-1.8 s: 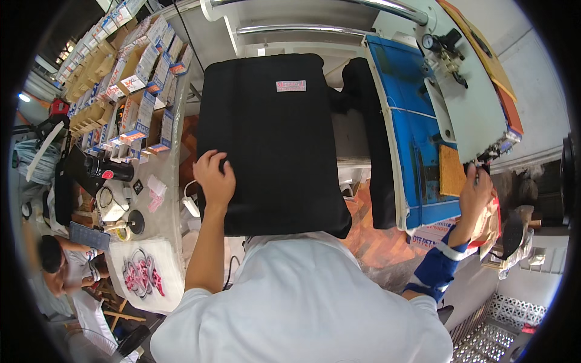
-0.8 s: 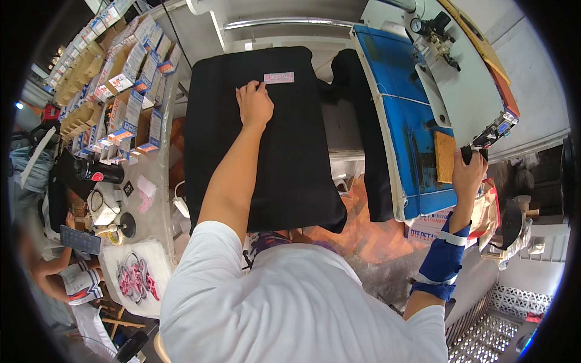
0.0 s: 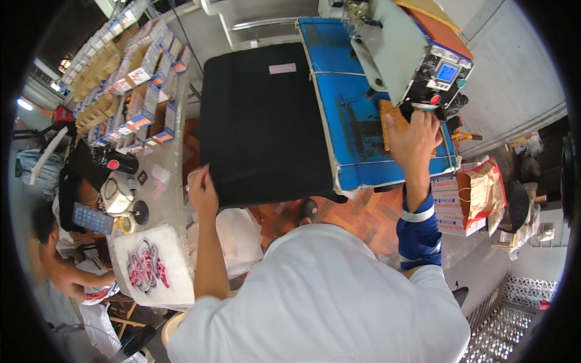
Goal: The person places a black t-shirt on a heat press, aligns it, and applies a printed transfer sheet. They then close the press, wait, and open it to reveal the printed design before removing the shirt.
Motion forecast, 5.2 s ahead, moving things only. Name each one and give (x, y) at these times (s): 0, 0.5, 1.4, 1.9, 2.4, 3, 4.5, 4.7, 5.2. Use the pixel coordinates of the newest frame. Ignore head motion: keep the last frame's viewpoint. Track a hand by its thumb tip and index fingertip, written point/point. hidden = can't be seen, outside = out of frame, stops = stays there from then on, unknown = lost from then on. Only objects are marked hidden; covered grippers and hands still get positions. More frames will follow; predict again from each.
heat press head with blue platen: (377, 83) (311, 95) (247, 101) stops
black t-shirt with large Medical Technology print: (359, 105) (359, 105) (400, 116) (442, 89) hidden (447, 356) outside stops
black printed t-shirt with pink chest logo: hidden hidden hidden outside outside outside outside (324, 357) (402, 234)
small logo transfer film: hidden hidden hidden hidden hidden hidden outside outside (439, 259)
left hand: (207, 176)/(207, 170) (270, 262)/(270, 258) (357, 182)/(358, 182) (409, 157)/(408, 150) unknown
right hand: (391, 117)/(413, 105) (311, 117)/(349, 63) (450, 166)/(442, 167) (496, 74)/(486, 63) unknown

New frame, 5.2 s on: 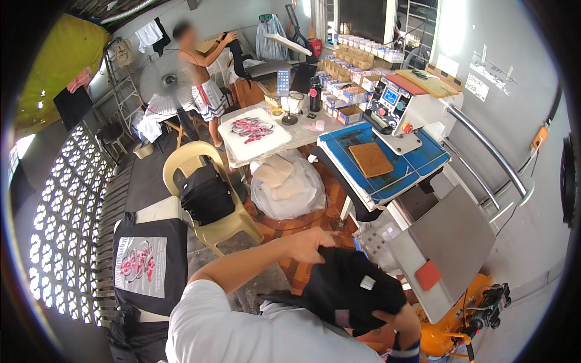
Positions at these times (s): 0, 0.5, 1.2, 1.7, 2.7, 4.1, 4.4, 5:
heat press head with blue platen: (390, 145) (390, 145) (390, 145) (390, 145) (390, 145) (422, 175) (432, 193) (481, 225)
black printed t-shirt with pink chest logo: (350, 290) (374, 289) (455, 237) (411, 203) stops
small logo transfer film: (342, 318) (421, 282) (474, 243) (477, 231) (425, 349) (412, 247) (318, 206) hidden
clear plastic bag of used films: (286, 186) (286, 186) (286, 186) (286, 186) (286, 186) (286, 186) (286, 186) (285, 199)
left hand: (325, 266)/(333, 258) (341, 246)/(347, 239) (452, 161)/(450, 158) (452, 222)/(454, 218) (412, 241)/(424, 237) (399, 242)/(404, 232) (319, 208)/(320, 209) (273, 225)/(274, 227)
right hand: (371, 312)/(374, 300) (418, 346)/(419, 336) (508, 245)/(508, 250) (476, 236)/(479, 230) (433, 351)/(432, 350) (395, 274)/(399, 270) (456, 209)/(467, 208) (503, 224)/(518, 241)

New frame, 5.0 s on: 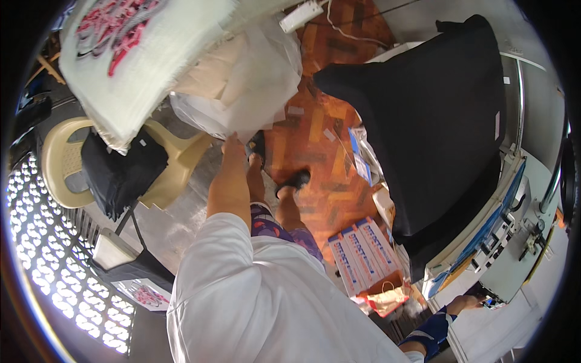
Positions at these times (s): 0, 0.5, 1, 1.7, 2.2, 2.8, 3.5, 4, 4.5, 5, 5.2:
heat press head with blue platen: (490, 236) (487, 237) (488, 245) (493, 250) (489, 250) (483, 232) (482, 239) (481, 244) stops
black t-shirt with small chest transfer: (431, 123) (431, 123) (431, 123) (431, 123) (431, 123) (431, 123) (431, 123) (472, 133) (524, 160) (499, 305) (470, 329)
clear plastic bag of used films: (241, 82) (245, 84) (243, 82) (243, 89) (246, 82) (255, 72) (252, 74) hidden hidden hidden hidden
left hand: (233, 127)/(236, 128) (222, 140)/(223, 149) (256, 102)/(246, 85) (214, 141)/(207, 143) (226, 126)/(232, 130) (214, 111)/(215, 118) (211, 107)/(203, 125) (413, 12)/(399, 42) (530, 47)/(517, 50) (513, 302)/(524, 306) (478, 313)/(490, 312)
right hand: (489, 293)/(486, 300) (481, 295)/(477, 301) (477, 300)/(477, 303) (480, 306)/(479, 301) (474, 299)/(475, 304) (476, 290)/(474, 296) (470, 294)/(469, 301) (454, 303)/(456, 309) (467, 247)/(465, 240) unknown

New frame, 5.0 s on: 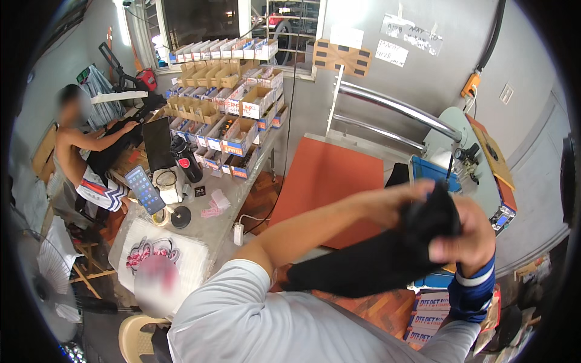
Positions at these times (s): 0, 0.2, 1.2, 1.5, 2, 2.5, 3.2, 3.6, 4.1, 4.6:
black t-shirt with small chest transfer: (399, 250) (416, 278) (336, 292) (317, 303) (319, 288) (312, 279) (329, 240) (339, 197) (336, 207) (335, 203)
left hand: (415, 231)/(434, 213) (391, 272)/(409, 258) (289, 288)/(289, 284) (313, 293)/(320, 283) (265, 290)/(267, 279) (246, 266)/(242, 256) (243, 176)/(247, 171) (296, 114)/(291, 113) (323, 140)/(323, 133) (311, 161)/(307, 149)
right hand: (431, 248)/(424, 231) (438, 314)/(435, 294) (343, 311)/(358, 309) (311, 323)/(335, 315) (371, 287)/(373, 277) (400, 288)/(398, 279) (434, 248)/(435, 249) (423, 162)/(424, 162) (379, 157)/(386, 156) (374, 180)/(387, 172)

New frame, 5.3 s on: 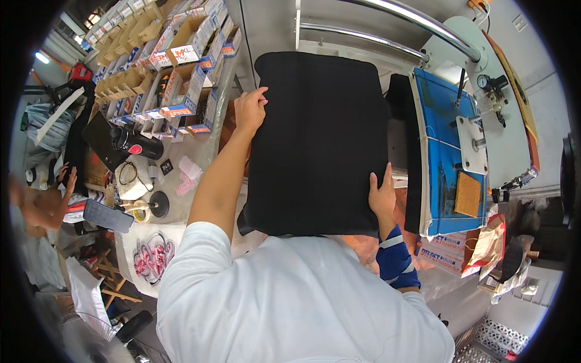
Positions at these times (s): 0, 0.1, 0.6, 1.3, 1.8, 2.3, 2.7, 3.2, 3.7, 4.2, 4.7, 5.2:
black t-shirt with small chest transfer: (318, 143) (311, 143) (314, 148) (311, 153) (316, 154) (314, 147) (309, 149) (310, 147) (311, 148) (314, 145) (314, 142) (316, 160)
left hand: (263, 100)/(265, 89) (247, 97)/(246, 88) (231, 183)/(238, 186) (227, 194)/(234, 194) (232, 198)/(241, 192) (239, 128)/(261, 136) (237, 93)/(233, 100) (248, 66)/(247, 74) (246, 67)/(240, 70) (311, 73)/(313, 64) (277, 79)/(275, 72) (235, 199)/(236, 198)
right hand: (372, 175)/(391, 163) (369, 173)/(388, 161) (394, 192)/(387, 193) (398, 201)/(392, 203) (400, 201)/(393, 198) (387, 136)/(374, 137) (390, 105)/(402, 102) (386, 86)/(385, 90) (386, 85)/(387, 89) (324, 77)/(331, 69) (364, 96)/(371, 86) (398, 203)/(391, 201)

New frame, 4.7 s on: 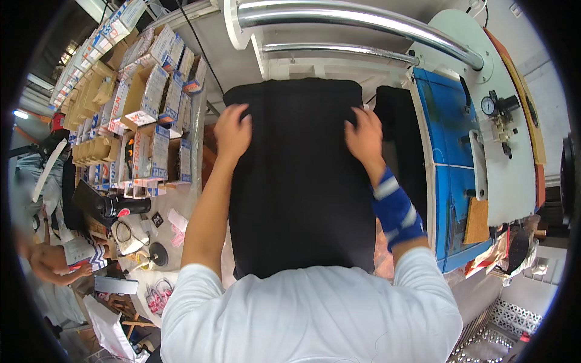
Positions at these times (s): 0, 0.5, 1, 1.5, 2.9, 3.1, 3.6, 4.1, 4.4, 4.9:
black t-shirt with small chest transfer: (300, 174) (302, 197) (303, 190) (303, 179) (301, 180) (298, 181) (303, 193) (305, 181) stops
large transfer sheet with pink design: (159, 296) (159, 296) (159, 296) (159, 296) (159, 296) (159, 296) (159, 296) (159, 296) (159, 296) (166, 309)
left hand: (246, 121)/(244, 112) (226, 248)/(228, 245) (218, 244)/(220, 243) (222, 137)/(222, 136) (254, 215)/(243, 194) (231, 235)/(235, 227) (223, 246)/(228, 245) (237, 245)/(238, 243) (190, 280)/(182, 284) (173, 302)/(177, 303)
right hand: (348, 125)/(355, 111) (391, 234)/(384, 231) (389, 232)/(384, 233) (377, 129)/(379, 128) (356, 206)/(371, 186) (380, 223)/(387, 213) (392, 231)/(387, 230) (388, 232)/(383, 233) (393, 216)/(390, 221) (363, 223)/(367, 224)

